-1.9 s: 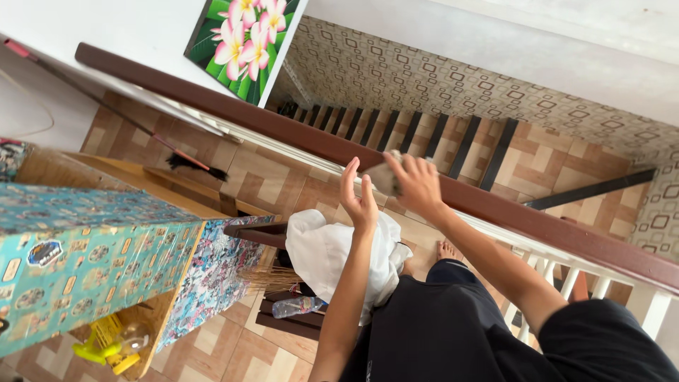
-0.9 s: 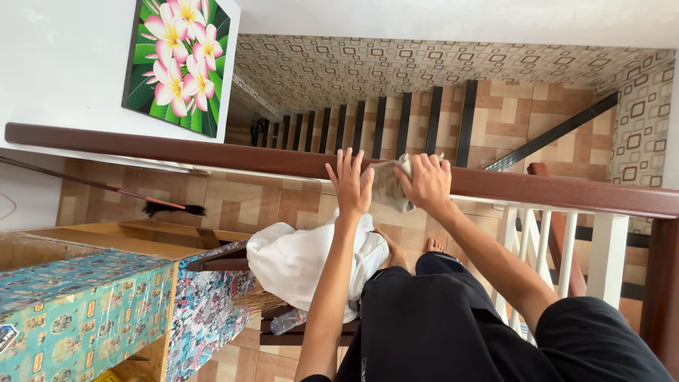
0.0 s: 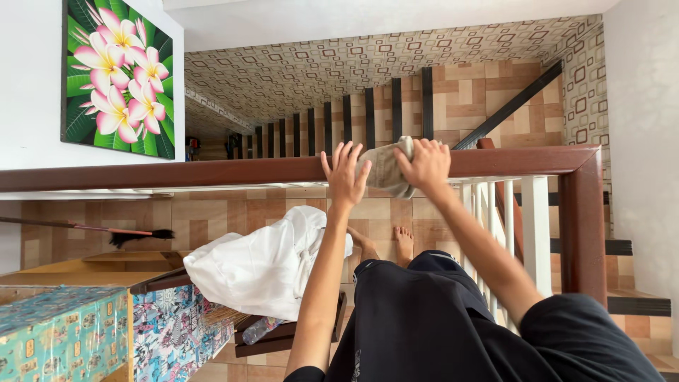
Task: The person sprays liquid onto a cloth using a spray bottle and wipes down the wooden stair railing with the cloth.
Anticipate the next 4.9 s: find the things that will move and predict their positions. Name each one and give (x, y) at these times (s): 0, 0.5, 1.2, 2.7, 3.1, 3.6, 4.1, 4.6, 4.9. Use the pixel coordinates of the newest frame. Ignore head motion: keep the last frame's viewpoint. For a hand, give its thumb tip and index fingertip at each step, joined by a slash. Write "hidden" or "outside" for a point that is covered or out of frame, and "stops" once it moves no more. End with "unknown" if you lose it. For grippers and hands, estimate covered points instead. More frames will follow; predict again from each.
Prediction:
beige cleaning cloth: (388, 168) (396, 161) (370, 162) (249, 181) (197, 187) (263, 161) (352, 174) (406, 164) (415, 158)
left hand: (369, 162)/(360, 145) (371, 163)/(361, 146) (344, 165)/(314, 144) (229, 208)/(208, 198) (230, 204)/(206, 197) (292, 188)/(275, 175) (358, 189)/(352, 179) (378, 162)/(367, 150) (405, 184)/(402, 140)
right hand: (392, 150)/(406, 145) (384, 184)/(398, 149) (370, 197)/(359, 161) (260, 192)/(235, 166) (205, 197)/(189, 155) (281, 190)/(267, 171) (371, 198)/(365, 174) (440, 160)/(453, 146) (434, 174)/(440, 163)

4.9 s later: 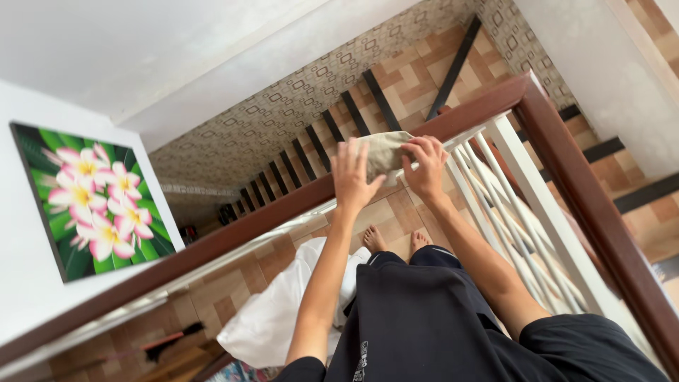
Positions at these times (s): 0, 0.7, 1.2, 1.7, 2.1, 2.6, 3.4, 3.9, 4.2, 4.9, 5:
beige cleaning cloth: (382, 152) (399, 148) (434, 139) (425, 134) (469, 119) (509, 98) (417, 138) (507, 93) (508, 94) (438, 132) (437, 132)
left hand: (384, 178)/(364, 142) (400, 166)/(387, 134) (435, 130)/(421, 122) (420, 152)/(410, 126) (475, 128)/(461, 95) (509, 94)/(493, 89) (410, 151)/(398, 130) (507, 107)/(500, 71) (499, 119)/(528, 89) (411, 153)/(421, 141) (410, 148)/(418, 129)
right hand: (405, 158)/(404, 146) (416, 163)/(417, 156) (452, 160)/(451, 153) (458, 150)/(455, 143) (503, 138)/(501, 132) (514, 135)/(512, 128) (464, 145)/(461, 138) (500, 163)/(498, 158) (494, 162)/(491, 158) (415, 162)/(445, 148) (415, 152)/(445, 143)

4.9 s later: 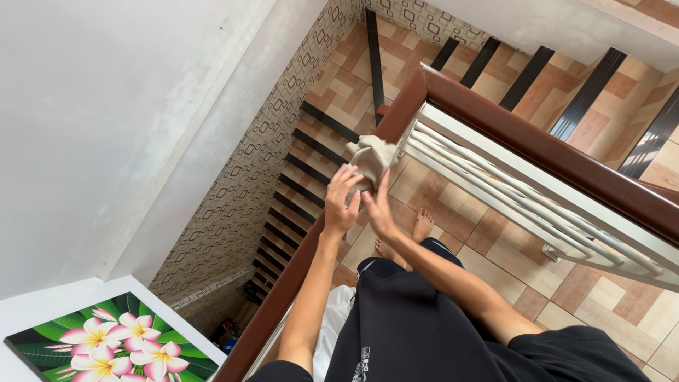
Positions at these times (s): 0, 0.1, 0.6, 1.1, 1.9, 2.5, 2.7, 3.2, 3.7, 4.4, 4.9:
beige cleaning cloth: (371, 159) (372, 157) (394, 118) (377, 162) (384, 125) (390, 117) (406, 89) (410, 91) (435, 60) (433, 88) (437, 58)
left hand: (359, 190)/(361, 176) (356, 185)/(353, 166) (390, 171)/(369, 138) (375, 174)/(360, 138) (376, 156)/(358, 130) (394, 125)/(374, 103) (403, 122)/(383, 97) (400, 104)/(381, 91) (423, 71)/(412, 58) (429, 78)/(418, 55) (425, 79)/(420, 58)
right hand: (366, 195)/(387, 166) (362, 185)/(384, 162) (405, 114)/(425, 102) (366, 178)/(374, 158) (367, 141)/(393, 118) (378, 140)/(396, 112) (401, 83)/(433, 58) (410, 117)/(424, 89) (419, 70)/(447, 40) (427, 49)/(430, 54) (422, 62)/(436, 49)

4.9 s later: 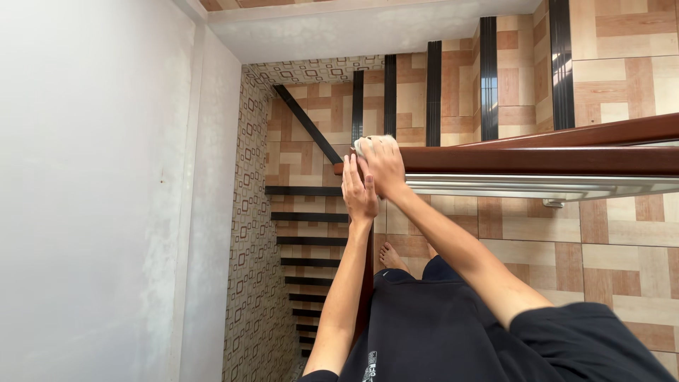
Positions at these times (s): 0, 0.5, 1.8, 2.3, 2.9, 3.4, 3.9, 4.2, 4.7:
beige cleaning cloth: (367, 146) (391, 149) (489, 150) (404, 142) (410, 150) (376, 155) (500, 160) (480, 154) (524, 154)
left hand: (369, 175)/(353, 155) (378, 173)/(359, 158) (440, 164)/(427, 144) (379, 178)/(359, 160) (379, 184)/(353, 161) (369, 178)/(346, 158) (416, 173)/(402, 149) (433, 168)/(418, 144) (481, 164)/(471, 142)
right hand: (357, 156)/(362, 140) (387, 153)/(391, 148) (486, 145)/(490, 142) (394, 151)/(395, 140) (403, 176)/(402, 164) (379, 183)/(373, 173) (490, 173)/(492, 169) (471, 168)/(465, 158) (510, 162)/(519, 147)

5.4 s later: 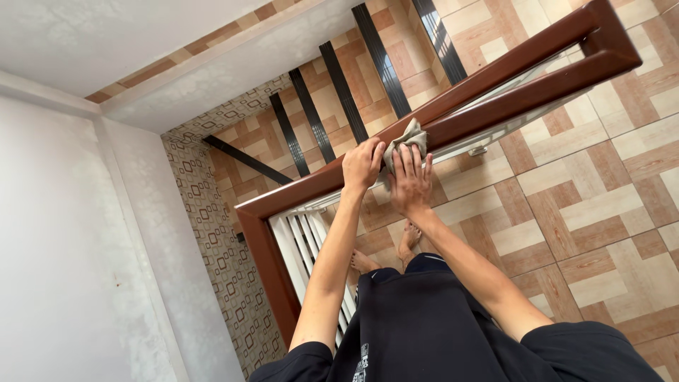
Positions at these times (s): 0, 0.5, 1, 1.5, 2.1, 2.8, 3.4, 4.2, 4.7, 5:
beige cleaning cloth: (407, 142) (394, 162) (417, 142) (436, 128) (462, 124) (506, 109) (500, 101) (485, 109) (476, 111) (473, 111)
left hand: (382, 145)/(380, 142) (376, 141)/(369, 131) (382, 141)/(371, 152) (377, 145)/(375, 125) (390, 148)/(390, 130) (427, 137)/(427, 114) (448, 119)/(449, 98) (456, 126)/(450, 97) (437, 111)/(436, 90) (432, 114)/(436, 92)
right hand: (388, 172)/(395, 148) (379, 140)/(388, 138) (386, 160)/(410, 137) (425, 119)/(452, 105) (473, 107)/(514, 110) (513, 88)/(546, 81) (473, 107)/(494, 84) (477, 100)/(485, 93) (430, 113)/(436, 114) (435, 109)/(447, 113)

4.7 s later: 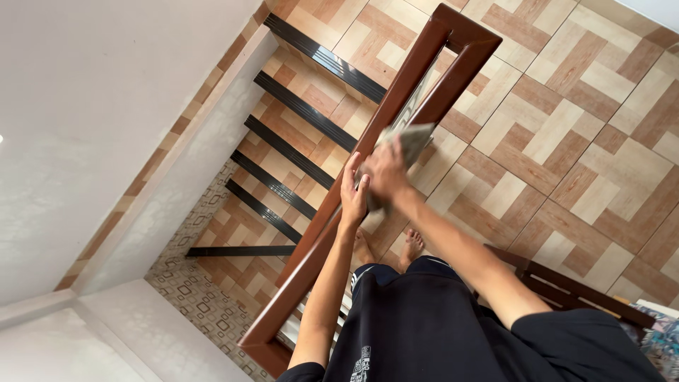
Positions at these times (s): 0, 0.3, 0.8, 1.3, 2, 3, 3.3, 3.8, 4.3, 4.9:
beige cleaning cloth: (401, 146) (399, 148) (412, 140) (409, 143) (428, 123) (476, 70) (454, 93) (498, 35) (447, 102) (459, 103)
left hand: (367, 176)/(357, 155) (365, 179)/(358, 157) (373, 183)/(368, 156) (380, 196)/(371, 160) (386, 174)/(375, 145) (431, 130)/(411, 100) (436, 100)/(419, 79) (449, 98)/(428, 73) (446, 98)/(425, 73) (456, 100)/(437, 75)
right hand: (365, 168)/(370, 164) (366, 164)/(379, 159) (378, 155)/(400, 132) (407, 125)/(450, 121) (424, 125)/(447, 115) (450, 54)/(481, 31) (424, 118)/(438, 96) (466, 42)/(483, 27) (444, 99)/(444, 88) (452, 111)/(452, 109)

